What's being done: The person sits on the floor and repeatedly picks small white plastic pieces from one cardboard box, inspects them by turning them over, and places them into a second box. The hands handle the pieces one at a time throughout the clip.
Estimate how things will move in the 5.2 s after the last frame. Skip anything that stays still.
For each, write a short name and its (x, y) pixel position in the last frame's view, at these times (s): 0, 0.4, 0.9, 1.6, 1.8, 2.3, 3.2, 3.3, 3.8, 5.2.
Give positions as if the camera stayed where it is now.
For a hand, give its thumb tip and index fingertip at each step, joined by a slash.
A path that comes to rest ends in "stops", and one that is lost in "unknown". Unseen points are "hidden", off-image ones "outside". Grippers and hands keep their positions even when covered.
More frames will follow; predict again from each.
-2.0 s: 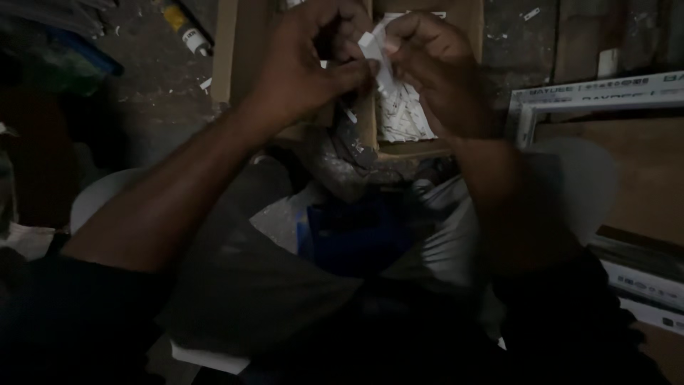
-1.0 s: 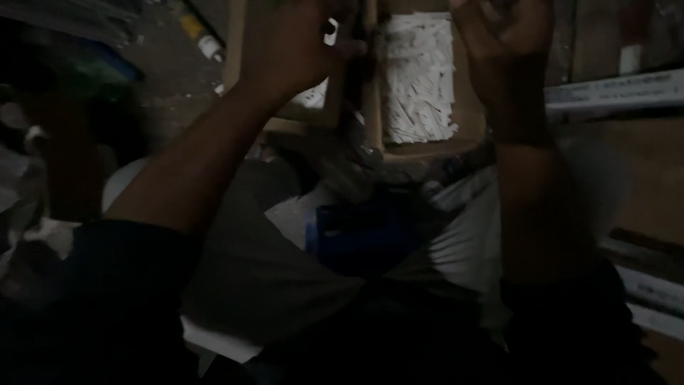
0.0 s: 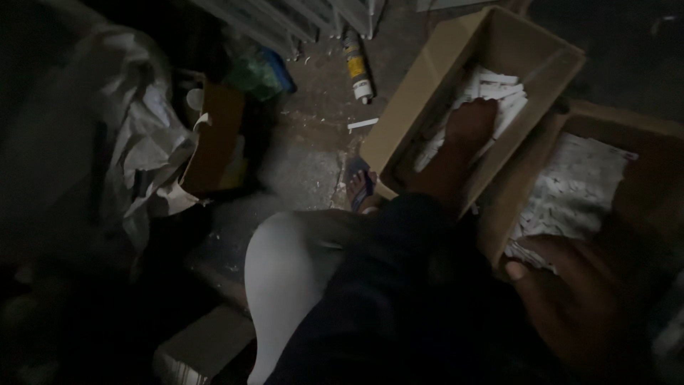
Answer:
white plastic piece: hidden hidden (614, 266) (644, 313) (649, 303) outside outside outside outside hidden
left hand: (498, 109)/(497, 104) (502, 57)/(493, 57) (568, 273)/(592, 257) (598, 314)/(598, 278) (628, 313)/(627, 275) outside outside outside outside (653, 249)/(660, 228)
right hand: (515, 292)/(507, 262) (566, 215)/(581, 205) outside/(651, 256) outside (678, 341)/(671, 320) outside outside outside outside outside

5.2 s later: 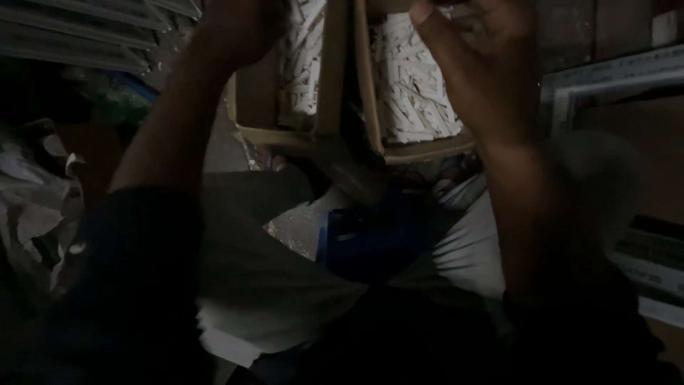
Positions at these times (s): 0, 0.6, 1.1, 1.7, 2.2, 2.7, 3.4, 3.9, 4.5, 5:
white plastic piece: hidden hidden hidden (322, 25) (326, 29) (328, 15) (331, 34) (341, 50) (315, 77) (408, 27)
left hand: (292, 15)/outside (306, 8)/outside outside (280, 33)/(294, 27) (273, 13)/(292, 8) (311, 37)/outside (312, 50)/(303, 24) (317, 70)/(322, 48) (287, 76)/(300, 53) outside
right hand: (421, 12)/outside (363, 54)/(365, 40) (355, 32)/(356, 18) (355, 39)/(358, 2) (350, 54)/(355, 12) (363, 37)/(371, 1) (369, 28)/(368, 33) (360, 48)/(358, 46) (360, 44)/outside (387, 44)/outside

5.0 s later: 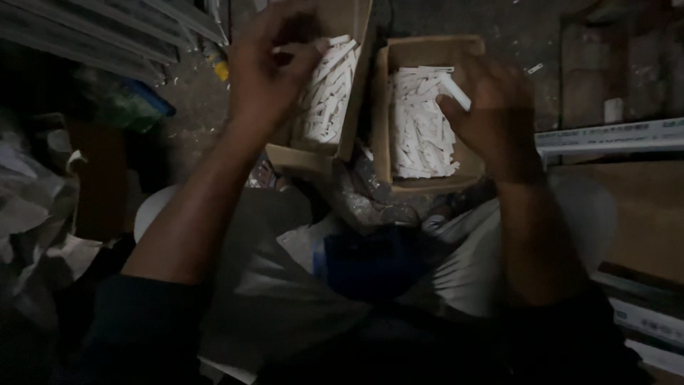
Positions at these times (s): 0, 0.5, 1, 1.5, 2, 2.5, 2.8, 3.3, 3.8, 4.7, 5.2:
white plastic piece: hidden hidden hidden hidden (386, 75) (373, 72) (365, 71) (367, 75) (373, 71) (377, 71) (371, 69)
left hand: (326, 48)/(310, 6) (312, 93)/(314, 76) (341, 70)/(349, 51) (324, 16)/(321, 12) (349, 69)/(361, 70) (344, 56)/(349, 58) (353, 68)/(348, 53) (365, 72)/(355, 49) (371, 77)/(362, 42) (371, 74)/(368, 38) (371, 68)/(364, 34)
right hand: (435, 101)/(456, 62) (383, 188)/(372, 152) (372, 188)/(357, 158) (393, 144)/(390, 122) (407, 90)/(418, 55) (394, 88)/(394, 75) (383, 99)/(378, 87) (379, 103)/(376, 88) (381, 99)/(377, 82) (384, 94)/(380, 75) (386, 96)/(384, 82)

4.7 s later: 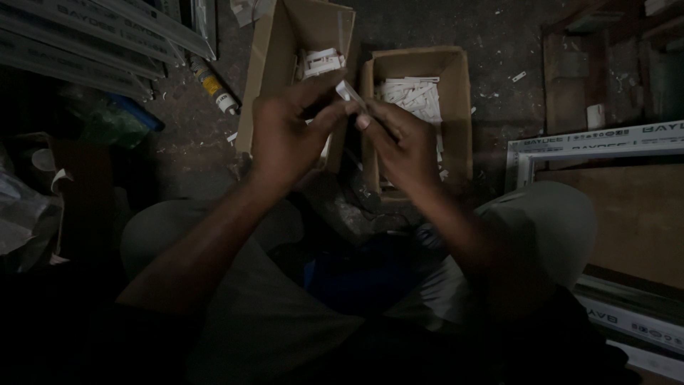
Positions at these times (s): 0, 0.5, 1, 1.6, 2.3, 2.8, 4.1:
white plastic piece: (354, 101) (348, 98) (353, 101) (366, 104) (409, 151) (360, 172) hidden
left hand: (348, 105)/(343, 72) (347, 99)/(339, 68) (344, 97)/(341, 58) (356, 104)/(349, 79) (380, 167)/(393, 154) (347, 178)/(359, 159) (322, 72)/(317, 60)
right hand: (363, 121)/(359, 102) (364, 122)/(363, 108) (376, 113)/(369, 112) (398, 104)/(388, 105) (433, 136)/(433, 136) (485, 107)/(491, 111) (418, 146)/(433, 114)

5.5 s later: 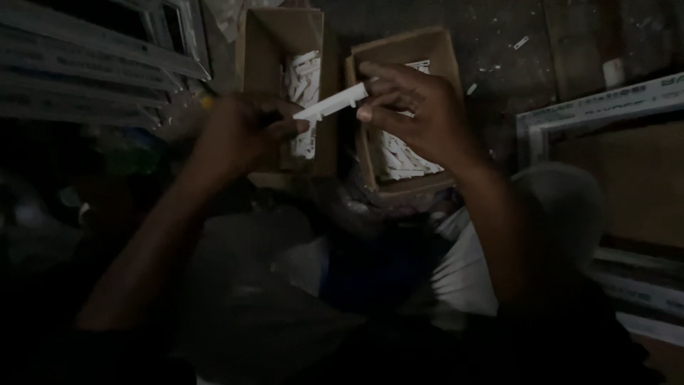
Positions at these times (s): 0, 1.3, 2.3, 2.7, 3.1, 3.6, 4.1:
white plastic piece: (331, 104) (359, 83) (348, 95) (357, 101) (347, 95) (341, 100) (346, 113)
left hand: (301, 127)/(296, 121) (330, 107)/(323, 92) (329, 107)/(312, 82) (340, 119)/(320, 102) (324, 108)/(314, 86) (332, 111)/(309, 84) (337, 120)/(315, 91)
right hand: (367, 112)/(368, 74) (388, 80)/(395, 59) (385, 92)/(377, 93) (391, 88)/(386, 87) (379, 100)/(375, 102) (376, 107)/(371, 107) (382, 99)/(378, 102)

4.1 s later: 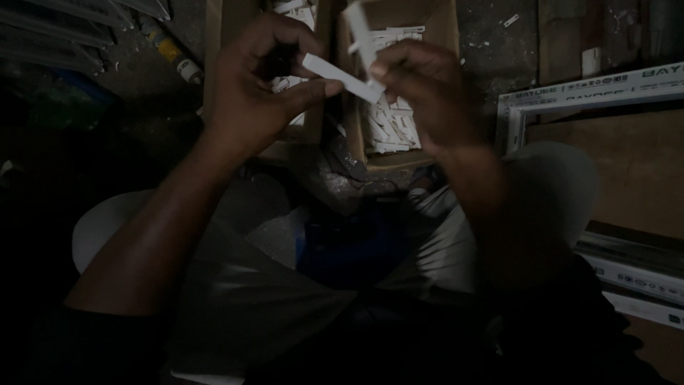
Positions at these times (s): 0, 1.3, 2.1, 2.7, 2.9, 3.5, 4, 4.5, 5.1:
left hand: (337, 85)/(317, 49) (277, 22)/outside outside (293, 59)/(287, 38) (299, 64)/(292, 36) (312, 76)/(292, 33) (311, 72)/(284, 21) (309, 71)/(286, 25) (307, 70)/(280, 16)
right hand: (381, 67)/(376, 70) (381, 89)/(387, 57) (353, 140)/(355, 108) (360, 62)/(350, 48) (356, 74)/(351, 57) (357, 71)/(358, 50) (354, 77)/(356, 55) (354, 76)/(356, 57) (348, 84)/(352, 67)

